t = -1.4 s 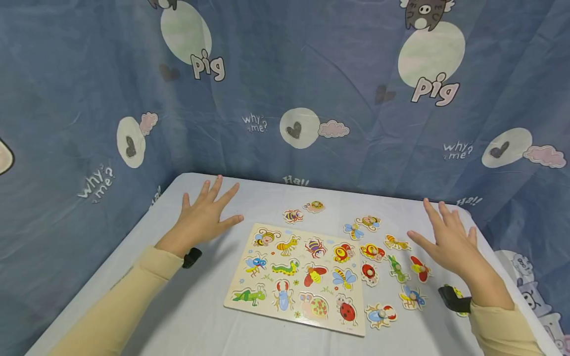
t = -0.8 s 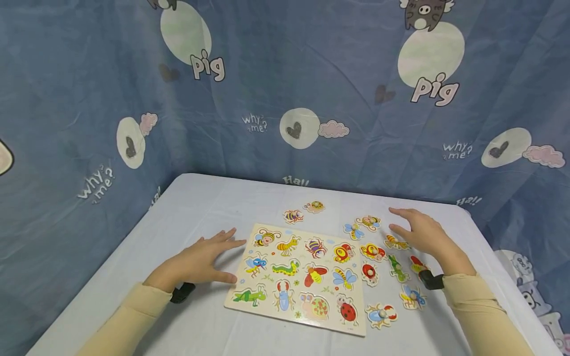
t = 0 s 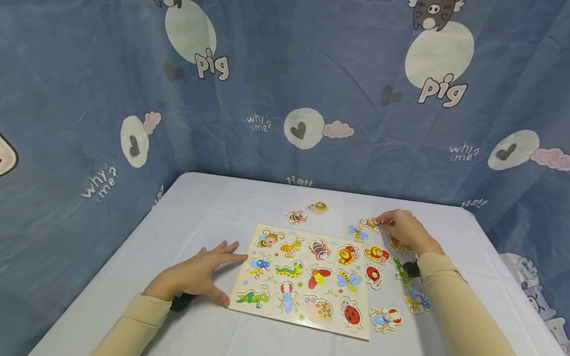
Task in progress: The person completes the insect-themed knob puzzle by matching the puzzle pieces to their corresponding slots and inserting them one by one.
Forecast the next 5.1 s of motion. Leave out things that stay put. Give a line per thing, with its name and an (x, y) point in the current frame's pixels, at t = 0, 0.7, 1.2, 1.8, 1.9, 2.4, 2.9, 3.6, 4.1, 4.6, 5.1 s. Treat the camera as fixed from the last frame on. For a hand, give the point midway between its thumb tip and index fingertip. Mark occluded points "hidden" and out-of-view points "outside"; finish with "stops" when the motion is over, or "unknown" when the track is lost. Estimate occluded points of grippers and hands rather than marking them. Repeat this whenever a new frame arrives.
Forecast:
bee puzzle piece: (373, 223) (373, 224) (376, 223) (377, 226) (376, 226) (376, 226) (375, 223) (363, 217) (350, 218) (333, 222) (318, 225)
right hand: (369, 224) (365, 223) (371, 224) (370, 225) (370, 226) (369, 226) (369, 224) (356, 218) (342, 217) (326, 220) (313, 223)

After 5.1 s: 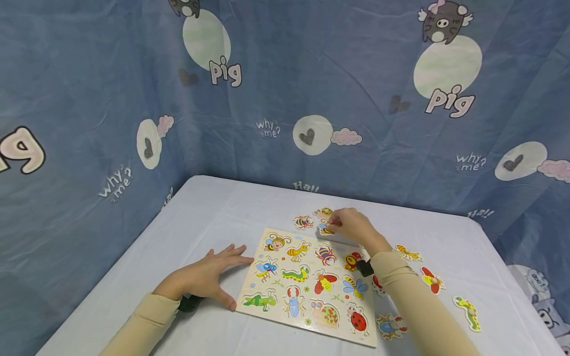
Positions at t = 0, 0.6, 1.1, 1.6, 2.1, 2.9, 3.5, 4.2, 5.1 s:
bee puzzle piece: (325, 229) (307, 233) (296, 237) (286, 240) (278, 242) (273, 243) stops
right hand: (320, 228) (301, 232) (291, 236) (282, 239) (274, 241) (266, 243) stops

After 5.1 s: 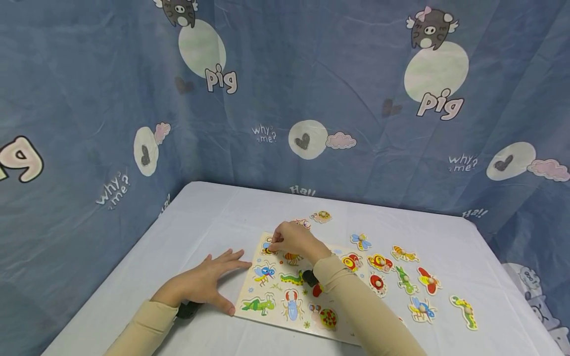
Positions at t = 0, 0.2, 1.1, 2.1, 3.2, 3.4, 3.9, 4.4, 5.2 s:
right hand: (264, 248) (264, 248) (282, 242) (321, 231) (373, 237) (380, 239) (388, 244) (392, 249) (396, 255)

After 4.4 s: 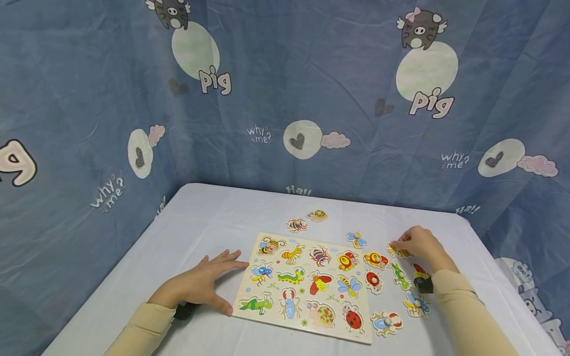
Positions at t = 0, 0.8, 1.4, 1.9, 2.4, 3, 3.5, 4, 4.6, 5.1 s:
orange ant puzzle piece: (400, 251) (397, 250) (398, 250) (392, 249) (383, 244) (368, 242) (355, 241) (343, 243) (330, 244) (318, 247)
right hand: (387, 246) (391, 252) (390, 252) (386, 248) (376, 243) (360, 240) (347, 240) (335, 240) (324, 242) (313, 244)

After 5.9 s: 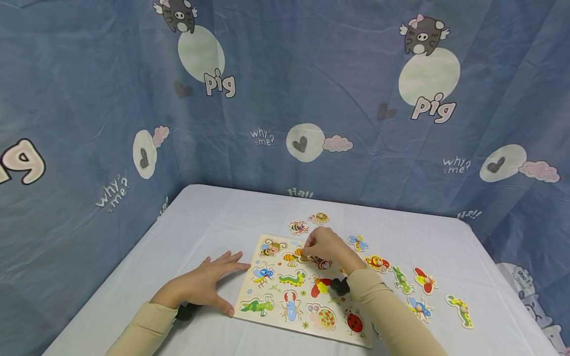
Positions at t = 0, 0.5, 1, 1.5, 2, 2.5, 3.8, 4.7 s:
orange ant puzzle piece: (302, 254) (295, 256) stops
right hand: (296, 252) (289, 254) (283, 256) stops

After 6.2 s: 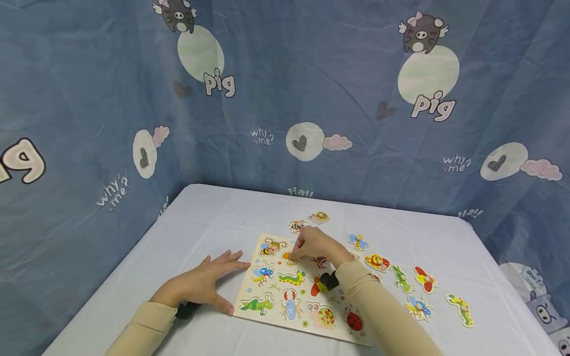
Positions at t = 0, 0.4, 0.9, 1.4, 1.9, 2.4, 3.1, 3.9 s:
right hand: (285, 257) (288, 246) (292, 232) (291, 224) (290, 223) (289, 225) (292, 225) (300, 223)

